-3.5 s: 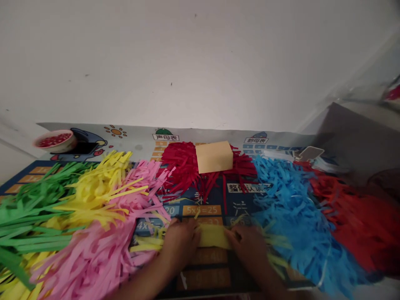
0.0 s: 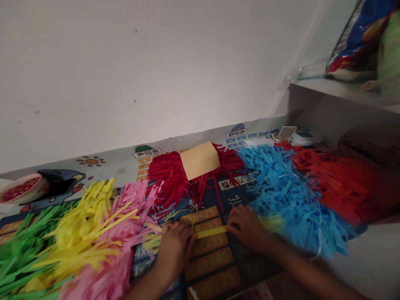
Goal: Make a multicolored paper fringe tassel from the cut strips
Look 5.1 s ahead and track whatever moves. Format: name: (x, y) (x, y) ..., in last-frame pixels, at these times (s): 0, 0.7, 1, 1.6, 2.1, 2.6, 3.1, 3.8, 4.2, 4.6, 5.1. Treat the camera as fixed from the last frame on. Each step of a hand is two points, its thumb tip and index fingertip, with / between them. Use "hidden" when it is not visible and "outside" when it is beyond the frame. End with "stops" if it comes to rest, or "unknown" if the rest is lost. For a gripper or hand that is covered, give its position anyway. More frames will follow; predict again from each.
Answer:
yellow fringed paper sheet: (211, 232) (212, 231) (212, 232) (210, 231) (213, 231) (216, 267) (208, 282) (203, 267) (201, 261) (195, 261) (200, 264)
left hand: (194, 233)/(194, 239) (202, 237)/(203, 240) (203, 235)/(202, 240) (194, 234)/(199, 236) (203, 236)/(208, 234) (209, 277)/(216, 272) (203, 268)/(210, 268) unknown
right hand: (228, 225)/(230, 227) (221, 233)/(221, 234) (218, 226)/(220, 228) (222, 228)/(223, 231) (221, 228)/(220, 229) (218, 267)/(219, 276) (207, 261)/(212, 261) (255, 181)/(253, 183) (216, 236)/(213, 237) (201, 256)/(197, 257) (206, 258)/(202, 258)

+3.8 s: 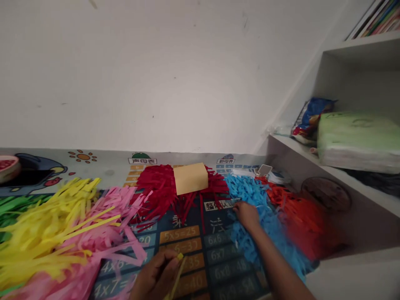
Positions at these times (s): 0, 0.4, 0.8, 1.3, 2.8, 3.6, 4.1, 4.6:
yellow fringed paper sheet: (183, 276) (182, 272) (176, 272) (180, 276) (186, 278) hidden hidden (210, 287)
white string: (286, 264) (286, 264) (286, 264) (286, 264) (286, 264) (284, 260) (283, 257) (217, 253)
right hand: (238, 206)/(236, 208) (199, 248)/(195, 250) (183, 266)/(178, 268) (187, 270)/(182, 271) (196, 274)/(190, 280) (265, 237)/(260, 242) (288, 236)/(286, 242) (218, 270)/(217, 277)

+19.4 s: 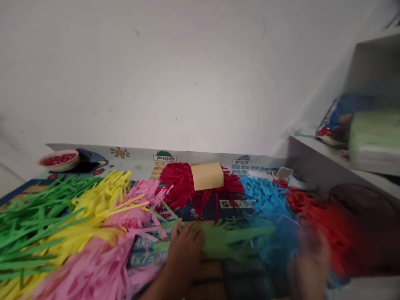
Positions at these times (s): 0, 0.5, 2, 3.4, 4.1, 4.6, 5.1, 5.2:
green fringed paper sheet: (214, 240) (204, 245) (206, 250) (207, 246) (207, 243) (209, 240) stops
left hand: (197, 245)/(207, 235) (160, 229)/(171, 220) (194, 242)/(193, 244) (193, 252)/(196, 254) (194, 237)/(190, 245) (202, 252)/(198, 248) (193, 241)/(192, 246) (192, 239)/(192, 244)
right hand: (254, 233)/(265, 215) (226, 256)/(212, 240) (220, 243)/(221, 250) (223, 251)/(219, 250) (222, 238)/(226, 245) (218, 243)/(216, 246) (218, 241)/(217, 245) (221, 237)/(221, 241)

